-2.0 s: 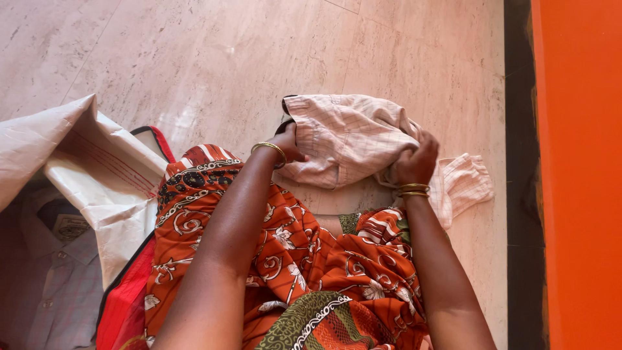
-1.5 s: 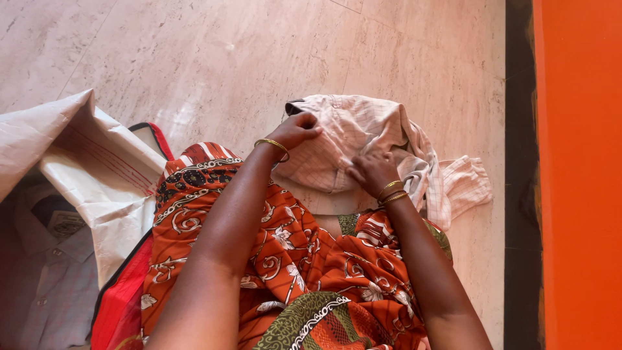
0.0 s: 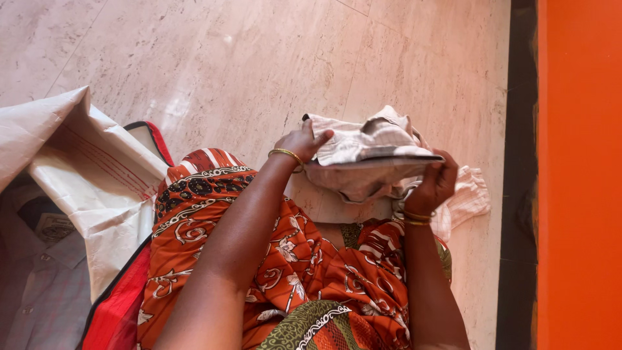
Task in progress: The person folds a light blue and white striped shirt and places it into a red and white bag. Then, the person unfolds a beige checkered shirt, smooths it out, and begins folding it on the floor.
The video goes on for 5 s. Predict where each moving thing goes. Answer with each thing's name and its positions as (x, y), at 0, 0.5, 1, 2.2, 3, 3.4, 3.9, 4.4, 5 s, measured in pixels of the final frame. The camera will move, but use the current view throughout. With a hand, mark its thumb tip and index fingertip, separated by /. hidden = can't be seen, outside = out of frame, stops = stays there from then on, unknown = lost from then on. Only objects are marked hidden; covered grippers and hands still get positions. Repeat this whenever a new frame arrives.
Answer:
beige checkered trousers: (374, 160) (394, 175) (413, 177) (351, 134) (325, 159) (323, 151) (317, 140) (321, 138) (321, 153)
left hand: (329, 140)/(306, 126) (306, 159)/(301, 128) (316, 175)/(319, 158) (273, 99)/(273, 98) (294, 160)/(301, 145) (301, 134)/(311, 116) (291, 138)/(281, 123) (310, 156)/(307, 138) (317, 154)/(319, 126)
right hand: (438, 161)/(435, 155) (497, 182)/(487, 172) (535, 192)/(536, 179) (385, 177)/(403, 155) (393, 185)/(398, 179) (418, 181)/(435, 172) (464, 174)/(477, 170) (417, 197)/(415, 191) (415, 218)/(438, 206)

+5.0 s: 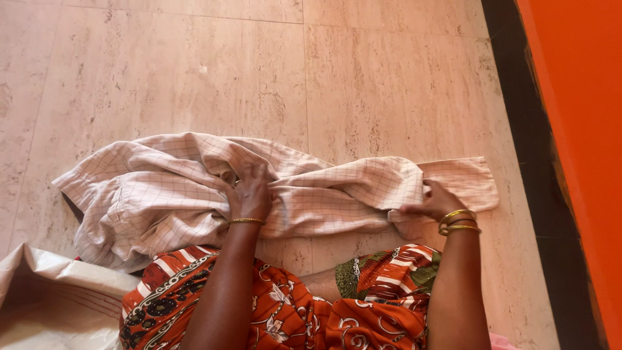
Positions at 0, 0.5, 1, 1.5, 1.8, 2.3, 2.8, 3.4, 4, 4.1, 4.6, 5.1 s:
beige checkered trousers: (277, 190) (282, 186) (289, 186) (294, 187) (289, 192) (285, 200) (288, 182) (287, 176) (279, 180) (276, 181) (268, 181) (266, 182)
left hand: (272, 195)/(261, 166) (275, 195)/(268, 174) (281, 192)/(276, 173) (272, 188)/(274, 180) (269, 197)/(271, 191) (248, 146)/(247, 143) (276, 197)/(279, 187) (290, 209)/(285, 193) (315, 219)/(320, 198) (313, 216)/(313, 203) (304, 252)/(308, 252) (319, 255)/(327, 243)
right hand: (402, 210)/(425, 183) (505, 164)/(509, 162) (496, 164)/(487, 162) (519, 178)/(563, 171) (516, 172)/(503, 173) (516, 144)/(535, 135) (448, 166)/(463, 162) (442, 168)/(471, 168) (470, 156)/(481, 148) (454, 167)/(461, 156) (408, 151)/(415, 153) (459, 180)/(465, 182)

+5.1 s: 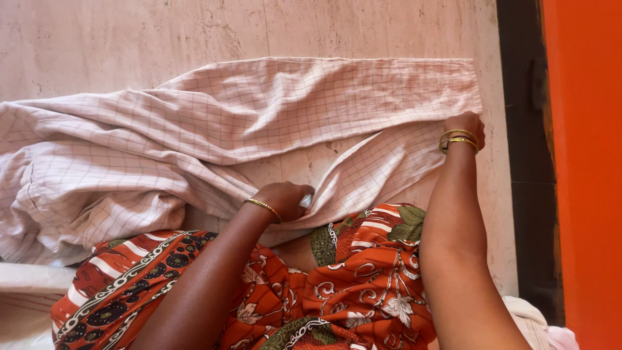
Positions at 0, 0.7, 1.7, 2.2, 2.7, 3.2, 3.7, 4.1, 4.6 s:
beige checkered trousers: (238, 134) (229, 148) (250, 135) (232, 136) (230, 120) (229, 114) (202, 133) (208, 129) (217, 135)
left hand: (304, 214)/(311, 200) (322, 168)/(321, 159) (246, 134)/(236, 131) (146, 130)/(150, 122) (185, 100)/(142, 74) (225, 163)/(199, 164) (86, 159)/(63, 163) (177, 127)/(185, 110) (185, 116)/(189, 111)
right hand: (452, 123)/(457, 124) (565, 119)/(542, 124) (327, 113)/(327, 97) (357, 112)/(366, 109) (346, 88)/(352, 63) (334, 105)/(334, 104) (322, 129)/(326, 121) (365, 106)/(367, 88) (390, 118)/(390, 113)

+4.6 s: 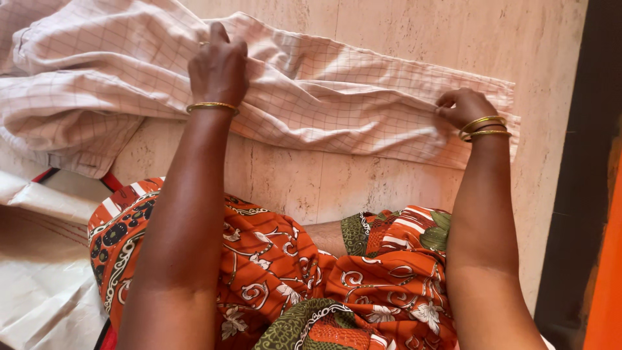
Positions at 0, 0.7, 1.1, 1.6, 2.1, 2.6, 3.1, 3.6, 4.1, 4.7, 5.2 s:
beige checkered trousers: (258, 89) (278, 84) (270, 74) (265, 75) (265, 87) (268, 95) (261, 86) (245, 81) stops
left hand: (232, 61)/(237, 56) (270, 57)/(258, 27) (237, 91)/(220, 47) (299, 138)/(315, 111) (265, 131)/(263, 131) (262, 66)/(261, 56) (220, 39)/(219, 43) (307, 108)/(307, 91) (306, 134)/(311, 115) (309, 132)/(316, 114) (299, 125)/(316, 115)
right hand: (437, 112)/(438, 107) (481, 77)/(494, 66) (495, 104)/(505, 98) (493, 87)/(496, 94) (473, 106)/(489, 98) (487, 88)/(488, 85) (475, 66)/(477, 63) (449, 95)/(470, 97) (438, 98)/(459, 96) (459, 99)/(488, 92) (461, 103)/(485, 101)

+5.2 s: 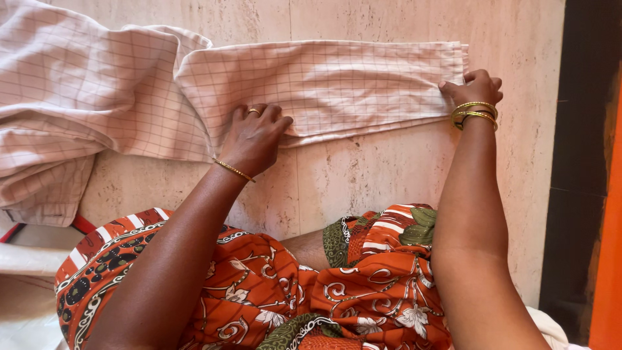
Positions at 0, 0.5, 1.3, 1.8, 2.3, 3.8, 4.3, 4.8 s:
beige checkered trousers: (212, 92) (212, 95) (219, 93) (235, 80) (236, 71) (155, 118) (163, 49) (126, 78)
left hand: (269, 135)/(286, 122) (272, 136)/(287, 124) (274, 134)/(291, 125) (256, 122)/(267, 109) (249, 108)/(256, 99) unknown
right hand: (439, 87)/(464, 81) (442, 80)/(467, 75) (489, 81)/(498, 81) (523, 76)/(547, 60) (307, 111)/(302, 99) (58, 138)/(30, 94) unknown

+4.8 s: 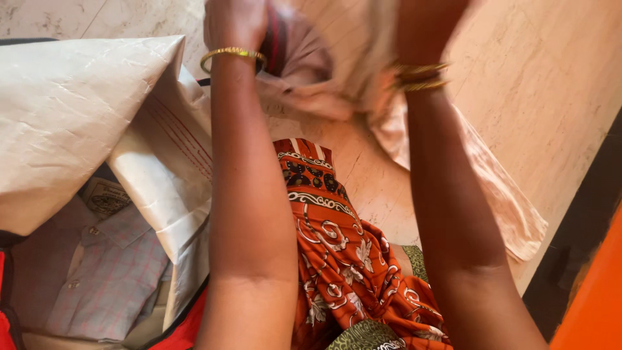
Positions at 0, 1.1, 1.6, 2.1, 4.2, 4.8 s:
beige checkered trousers: (384, 73) (359, 78) (372, 84) (385, 91) (378, 76) (390, 86)
left hand: (267, 3)/(254, 5) (297, 23)/(284, 15) unknown
right hand: (319, 25)/(331, 1) outside unknown

